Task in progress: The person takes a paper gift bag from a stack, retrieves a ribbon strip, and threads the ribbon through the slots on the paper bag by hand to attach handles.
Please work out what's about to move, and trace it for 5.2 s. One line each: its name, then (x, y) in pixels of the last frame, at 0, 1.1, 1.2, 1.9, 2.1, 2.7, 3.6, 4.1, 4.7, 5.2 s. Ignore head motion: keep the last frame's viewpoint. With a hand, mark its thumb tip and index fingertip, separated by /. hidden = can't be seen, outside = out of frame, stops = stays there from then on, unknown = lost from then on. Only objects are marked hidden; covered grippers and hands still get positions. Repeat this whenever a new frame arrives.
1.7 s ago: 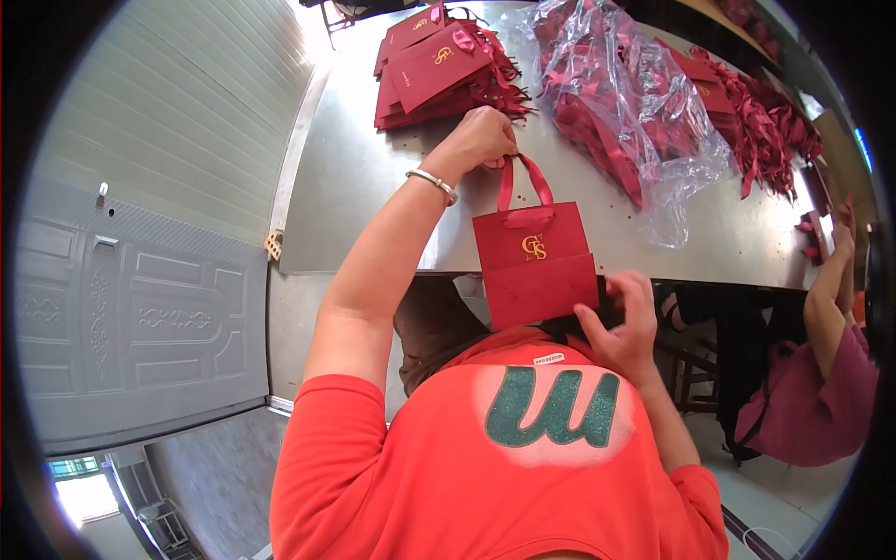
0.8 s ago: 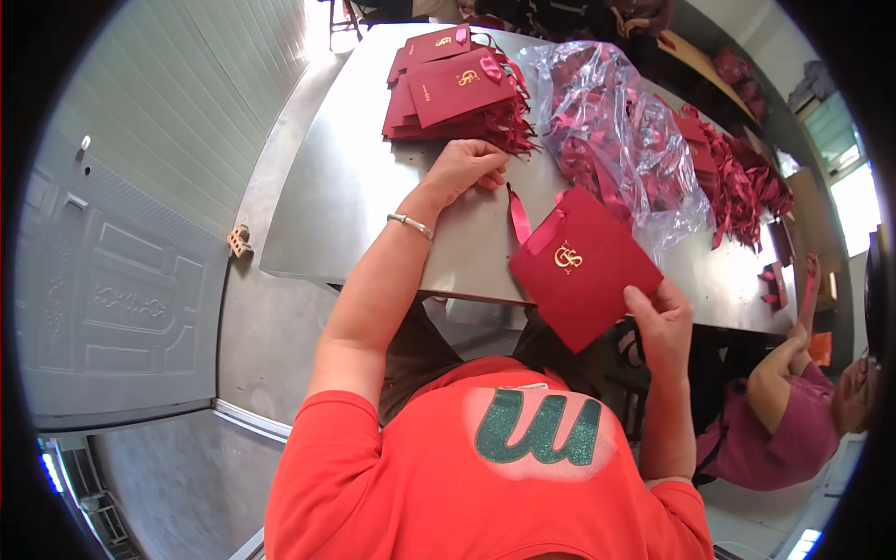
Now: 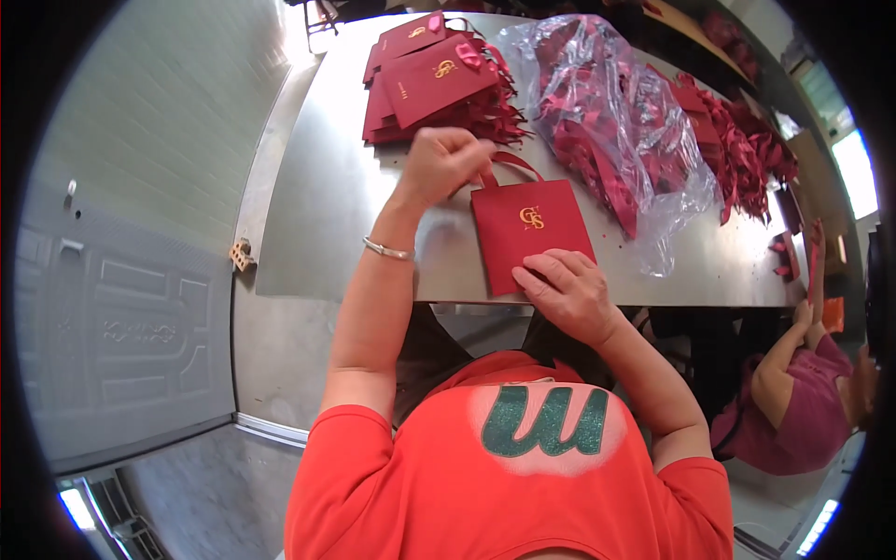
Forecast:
red paper gift bag with gold logo: (532, 234) (533, 251) (533, 250) (534, 254) (542, 254) (565, 241) (565, 241) (546, 240) (548, 260) (551, 250)
pink satin ribbon strip: hidden hidden hidden (673, 257) (669, 255) (561, 298) (583, 315) (556, 253) (598, 281) (567, 216)
left hand: (485, 144)/(485, 159) (517, 209)/(517, 202) (518, 208)/(517, 202) (526, 204)/(528, 191) (525, 208)/(533, 197) (558, 301)/(574, 296) (536, 245)/(537, 230) (534, 190)/(533, 177) (536, 240)/(546, 237) (544, 234)/(554, 234)
right hand: (538, 291)/(523, 271) (627, 220)/(630, 214) (637, 220)/(638, 218) (686, 259)/(687, 248) (693, 262)/(688, 250) (590, 306)/(590, 273) (594, 257)/(587, 251) (561, 258)/(562, 250) (583, 221)/(578, 211) (569, 224)/(564, 218)

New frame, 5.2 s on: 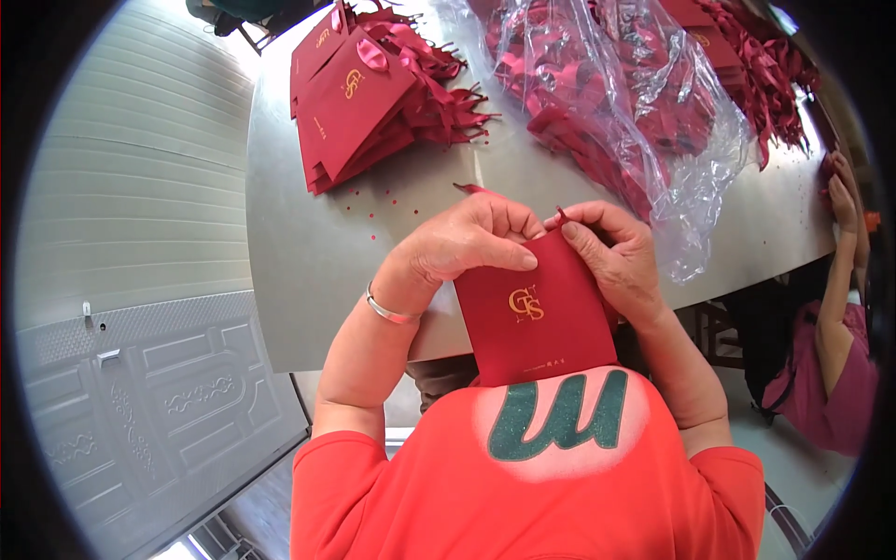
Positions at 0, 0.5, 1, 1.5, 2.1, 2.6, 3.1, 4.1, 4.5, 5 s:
red paper gift bag with gold logo: (535, 308) (539, 302) (537, 311) (534, 315) (542, 328) (540, 329) (543, 327) (532, 319) stops
pink satin ribbon strip: (564, 218) (572, 243) (595, 279) (556, 247) hidden hidden hidden (565, 245) (602, 308) (609, 305)
left hand: (533, 265)/(548, 256) (541, 258)/(554, 246) (542, 262)/(556, 254) (538, 254)/(540, 253) (543, 260)/(551, 255) (537, 260)/(541, 254) (543, 258)/(547, 255) (544, 250)/(547, 250) (550, 251)/(553, 250) (554, 252)/(555, 253)
right hand: (569, 229)/(562, 221) (583, 249)/(577, 234) (588, 244)/(575, 236) (566, 246)/(554, 235) (552, 232)/(546, 221) (548, 233)/(545, 225) (557, 234)/(554, 226) (572, 233)/(559, 227) (562, 233)/(558, 225) (564, 237)/(561, 231)

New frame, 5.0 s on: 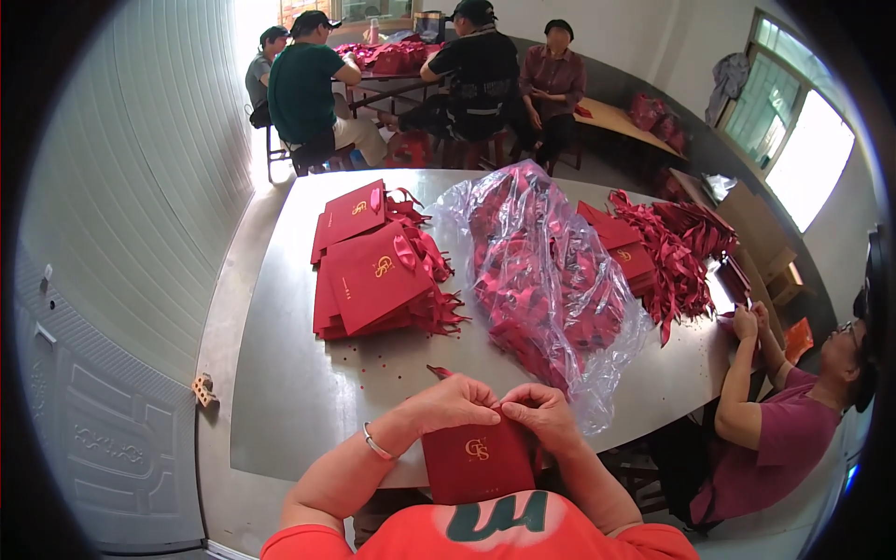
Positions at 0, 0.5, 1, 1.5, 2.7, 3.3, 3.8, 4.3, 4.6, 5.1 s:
pink satin ribbon strip: (536, 452) (533, 452) (533, 431) (534, 410) (523, 425) (526, 421) (523, 421) (515, 414) (524, 429) (525, 436)
left hand: (497, 416)/(497, 417) (496, 419)/(498, 418) (491, 408)/(495, 408) (492, 410)/(498, 412) (498, 408)/(491, 416) (491, 402)/(494, 411) (490, 405)/(495, 411) (484, 410)/(497, 409) (482, 413)/(483, 398) (484, 420)/(482, 405)
right hand: (505, 406)/(503, 402) (503, 407)/(501, 404) (523, 393)/(518, 389) (514, 404)/(512, 394) (515, 422)/(516, 416) (519, 415)/(516, 410) (516, 416)/(511, 411) (509, 406)/(510, 400) (511, 397)/(508, 396) (509, 397)/(508, 397)

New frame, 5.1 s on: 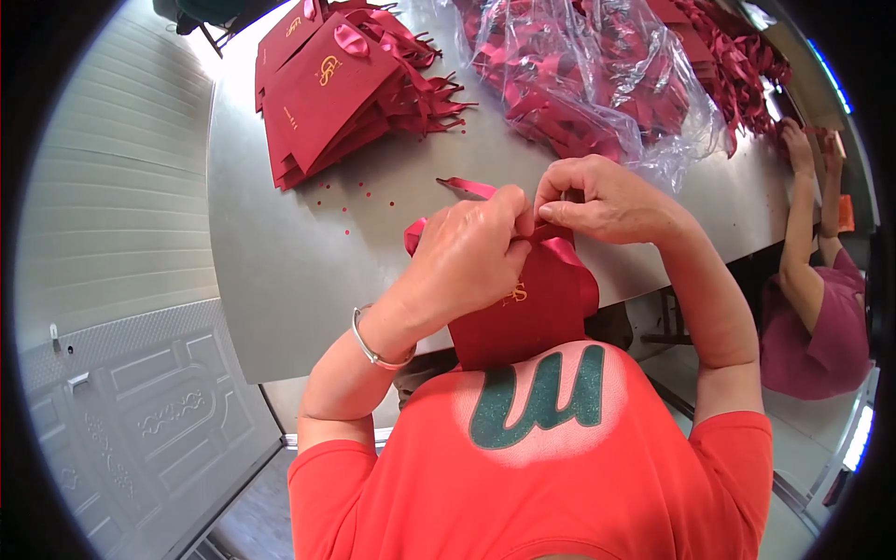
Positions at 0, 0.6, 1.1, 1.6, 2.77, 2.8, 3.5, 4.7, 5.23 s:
red paper gift bag with gold logo: (521, 305) (543, 305) (544, 304) (528, 317) (521, 314) (522, 315) (519, 310) stops
pink satin ribbon strip: (575, 266) (571, 272) (567, 278) (565, 286) (557, 276) (559, 277) (556, 276) (600, 295) (520, 267)
left hand: (517, 246)/(512, 226) (521, 249)/(520, 245) (519, 256)/(519, 258) (522, 263)/(517, 241) (520, 255)/(518, 234) (521, 255)/(519, 234) (522, 256)/(519, 231) (528, 247)/(520, 229) (520, 251)/(522, 231)
right hand: (549, 211)/(547, 210) (538, 225)/(556, 224) (534, 253)/(555, 237) (492, 159)/(492, 159) (575, 287)/(587, 272) (574, 290)/(587, 275) (567, 305)/(580, 301) (638, 326)/(634, 306) (520, 272)/(519, 272)

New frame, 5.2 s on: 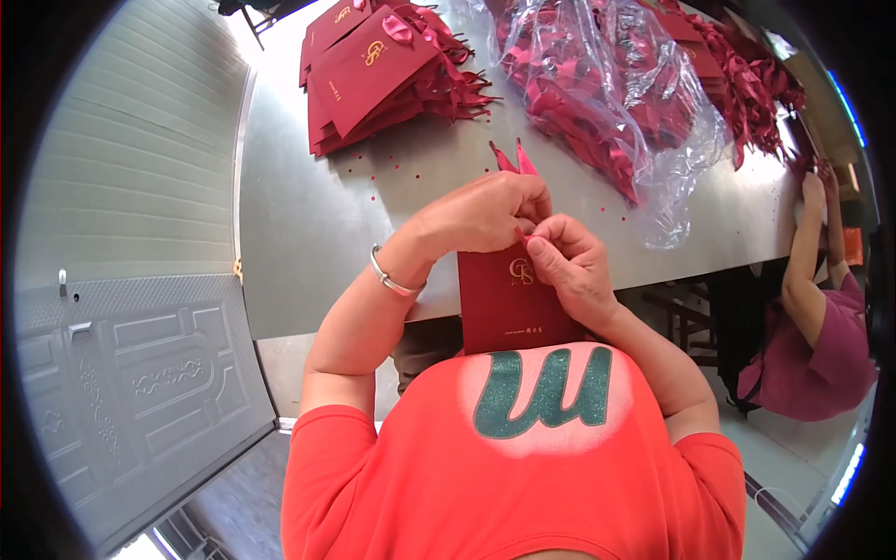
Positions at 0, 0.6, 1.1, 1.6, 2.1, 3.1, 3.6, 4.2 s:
pink satin ribbon strip: (528, 239) (529, 192) (523, 196) (522, 200) (522, 202) (542, 246) stops
left hand: (529, 231)/(532, 214) (471, 240)/(488, 233) (473, 251)/(486, 252) (478, 251)/(497, 255) (480, 260)/(493, 259) (482, 260)/(493, 261) (491, 261)/(495, 266) (470, 255)/(483, 265)

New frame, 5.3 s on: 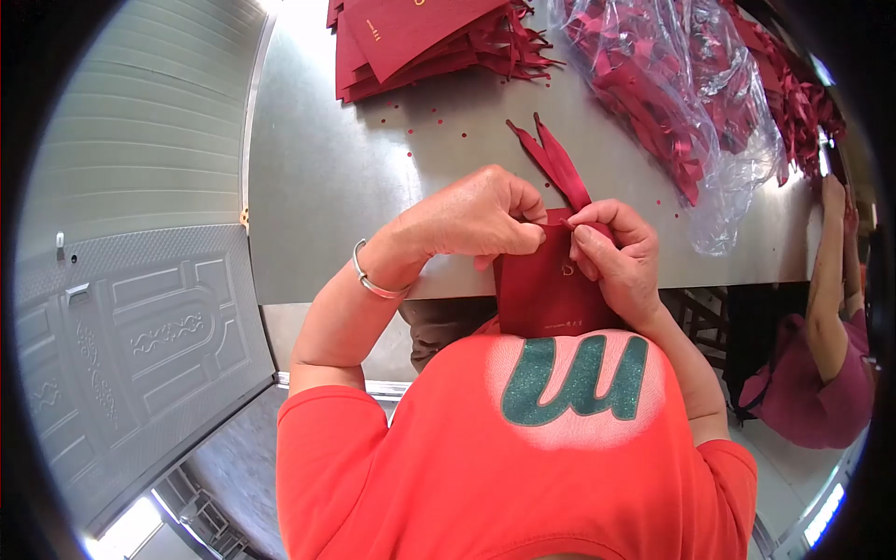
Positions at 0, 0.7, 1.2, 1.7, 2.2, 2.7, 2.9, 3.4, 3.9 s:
red paper gift bag with gold logo: (552, 277) (552, 278) (544, 277) (534, 283) (522, 292) (534, 286) (566, 282) (585, 274) (585, 275)
pink satin ribbon strip: (595, 232) (590, 244) (556, 240) (561, 171) (560, 167) (557, 162) (577, 251) (585, 280) (573, 243)
left hand: (531, 237)/(528, 245) (529, 236)/(534, 237) (535, 235)/(542, 234) (542, 240)/(550, 243) (531, 239)/(554, 247) (514, 230)/(549, 243) (522, 226)/(557, 223) (527, 241)/(531, 230) (524, 243)/(528, 233)
right hand: (579, 229)/(572, 221) (569, 242)/(566, 233) (573, 245)/(570, 241) (563, 251)/(568, 251) (541, 244)/(540, 241) (537, 236)/(541, 226) (566, 207)/(566, 191) (559, 229)/(546, 217) (565, 116)/(564, 103)

